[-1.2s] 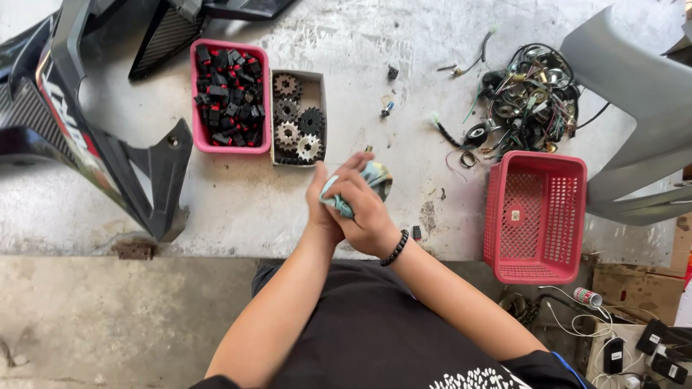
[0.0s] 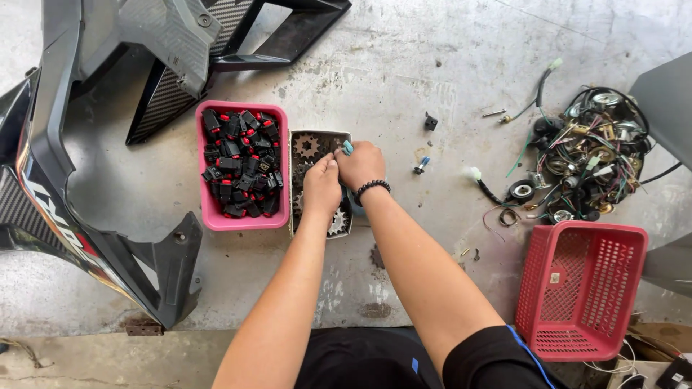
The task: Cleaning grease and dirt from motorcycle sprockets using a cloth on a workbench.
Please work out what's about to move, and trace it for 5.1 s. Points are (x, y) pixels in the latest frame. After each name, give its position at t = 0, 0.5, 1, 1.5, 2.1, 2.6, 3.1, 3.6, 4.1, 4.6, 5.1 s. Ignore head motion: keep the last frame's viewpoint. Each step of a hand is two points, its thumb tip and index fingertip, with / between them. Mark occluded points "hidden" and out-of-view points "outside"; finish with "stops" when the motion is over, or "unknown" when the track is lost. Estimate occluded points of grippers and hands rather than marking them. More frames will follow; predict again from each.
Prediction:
light blue cloth: (348, 148) (389, 239) (385, 254) (393, 263) (406, 343) outside (409, 318) (385, 322) (393, 312) (387, 322) (377, 250)
brown steel sprocket: (377, 257) (377, 257) (392, 243) (389, 245) (388, 298) (388, 304) (394, 354) (380, 334) (387, 329) (376, 278) (364, 228)
left hand: (334, 160)/(335, 151) (379, 217)/(381, 208) (378, 255)/(370, 240) (384, 256)/(372, 238) (365, 269)/(396, 257) (372, 258)/(397, 253) (368, 290)/(409, 280) (363, 273)/(408, 262) (366, 263)/(411, 253) (361, 242)/(411, 238) (348, 186)/(360, 175)
right hand: (339, 154)/(345, 159) (389, 225)/(395, 222) (387, 261)/(405, 242) (391, 256)/(399, 244) (403, 345)/(381, 317) (480, 386)/(447, 358) (412, 320)/(427, 312) (376, 342)/(385, 343) (375, 336)/(387, 334) (377, 317)/(388, 316) (368, 213)/(374, 215)

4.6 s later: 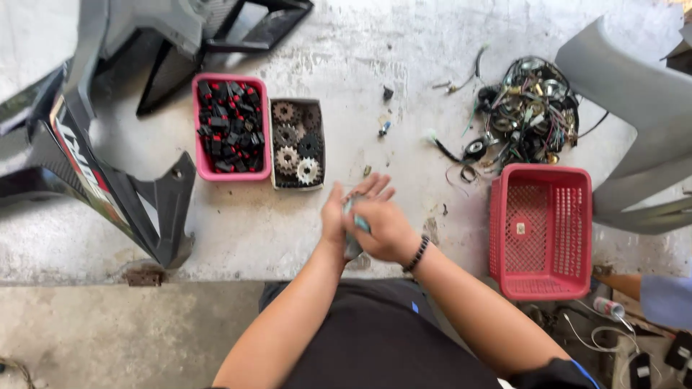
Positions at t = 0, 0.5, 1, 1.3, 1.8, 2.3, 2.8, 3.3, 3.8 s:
light blue cloth: (355, 225) (349, 187) (325, 128) (327, 128) (371, 232) (361, 230) (386, 217) (369, 211) (358, 223)
brown steel sprocket: (339, 178) (326, 141) (301, 102) (297, 103) (304, 111) stops
gray-brown steel sprocket: hidden (368, 235) (368, 235) (368, 235) (359, 231) (343, 226) (342, 214) (359, 217) (352, 208)
left hand: (336, 181)/(375, 174) (320, 135)/(332, 134) (306, 127)/(293, 120) (313, 132)/(312, 124) (359, 213)/(350, 206) (352, 207)/(341, 208) (327, 178)/(365, 173) (335, 181)/(383, 178) (339, 188)/(373, 173)
right hand: (346, 219)/(356, 221) (338, 156)/(346, 163) (319, 126)/(323, 137) (321, 128)/(321, 136) (360, 214)/(369, 215) (360, 214)/(361, 216) (397, 195)/(396, 195) (363, 209)/(370, 201) (353, 220)/(354, 218)

